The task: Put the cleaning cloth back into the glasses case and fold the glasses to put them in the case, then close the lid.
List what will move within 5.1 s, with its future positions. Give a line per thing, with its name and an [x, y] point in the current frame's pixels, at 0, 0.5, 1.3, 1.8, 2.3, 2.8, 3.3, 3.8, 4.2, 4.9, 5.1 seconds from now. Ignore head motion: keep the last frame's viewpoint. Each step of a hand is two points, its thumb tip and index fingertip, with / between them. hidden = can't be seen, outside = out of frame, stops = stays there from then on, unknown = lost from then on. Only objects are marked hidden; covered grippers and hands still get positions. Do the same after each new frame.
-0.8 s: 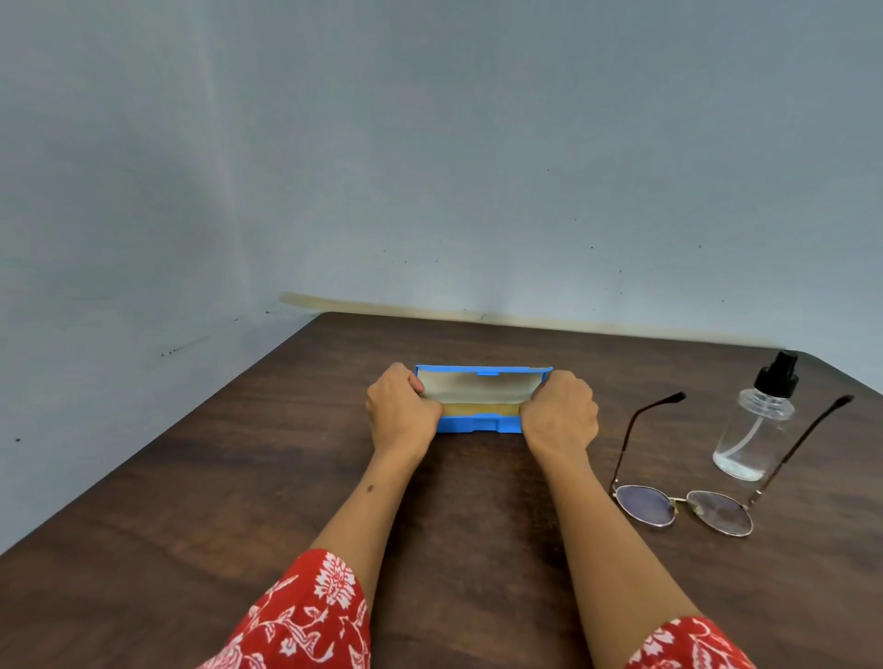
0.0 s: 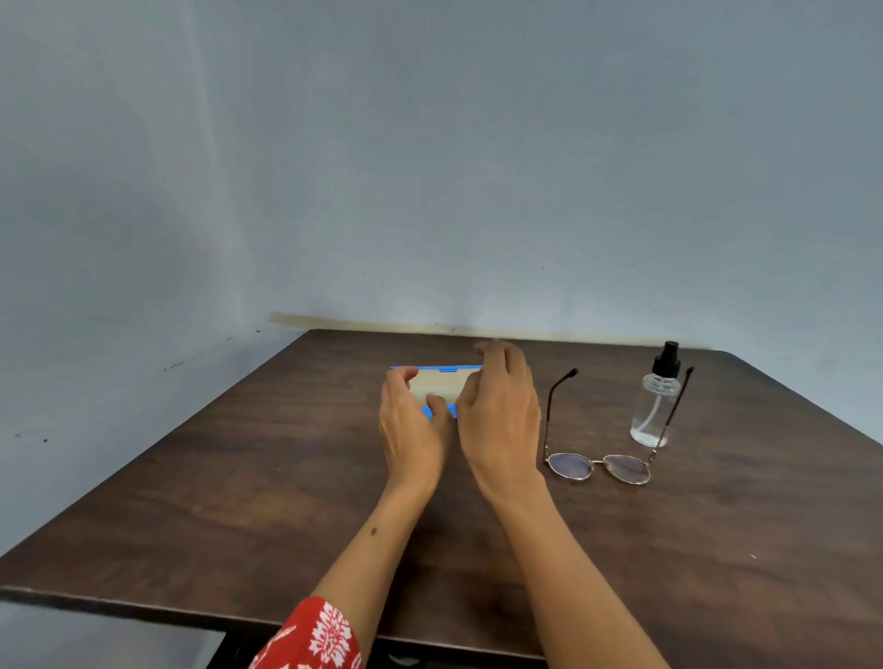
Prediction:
metal-framed glasses: [599, 463] [599, 463] [547, 454] [540, 451] [540, 451] [538, 453] [539, 453] [541, 445] [534, 430] [522, 431] [503, 425]
left hand: [427, 397]/[415, 371] [540, 446]/[515, 424] [500, 437]/[493, 427] [488, 432]/[487, 427] [492, 433]/[505, 431] [491, 441]/[502, 429] [491, 447]/[486, 415] [500, 429]/[493, 419] [481, 421]/[488, 411] [474, 429]/[472, 420] [455, 421]/[454, 416]
right hand: [474, 383]/[481, 343] [695, 429]/[718, 406] [609, 445]/[593, 443] [599, 444]/[584, 444] [603, 451]/[583, 438] [594, 444]/[578, 438] [592, 445]/[570, 439] [592, 448]/[584, 438] [587, 448]/[585, 438] [574, 446]/[570, 436] [552, 434]/[547, 434]

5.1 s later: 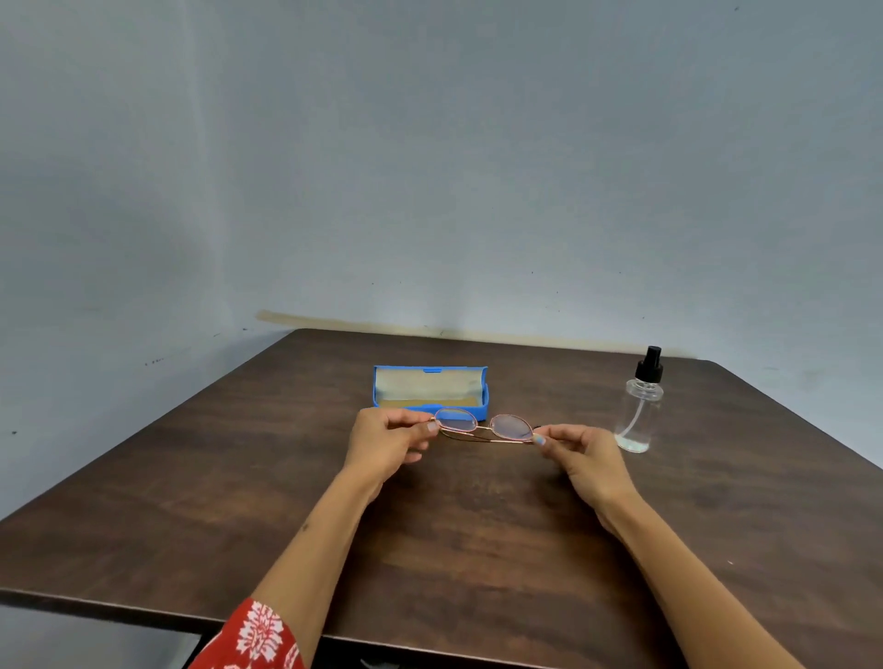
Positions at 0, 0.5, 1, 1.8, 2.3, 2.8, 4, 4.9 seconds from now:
blue glasses case: [430, 393] [430, 393] [430, 393] [430, 393] [431, 397] [469, 406] [501, 414] [498, 414]
metal-framed glasses: [484, 428] [432, 391] [428, 395] [429, 402] [429, 401] [466, 412] hidden hidden
left hand: [436, 423]/[435, 418] [388, 384]/[383, 377] [381, 388]/[383, 384] [389, 392]/[383, 394] [382, 356]/[356, 362] [427, 359]/[409, 361] [464, 395]/[444, 382] [463, 402]/[443, 383]
right hand: [533, 438]/[528, 438] [478, 390]/[475, 393] [471, 391]/[471, 391] [482, 393]/[483, 389] [457, 374]/[494, 360] [516, 372]/[529, 372] [534, 400]/[562, 399] [573, 379]/[616, 364]

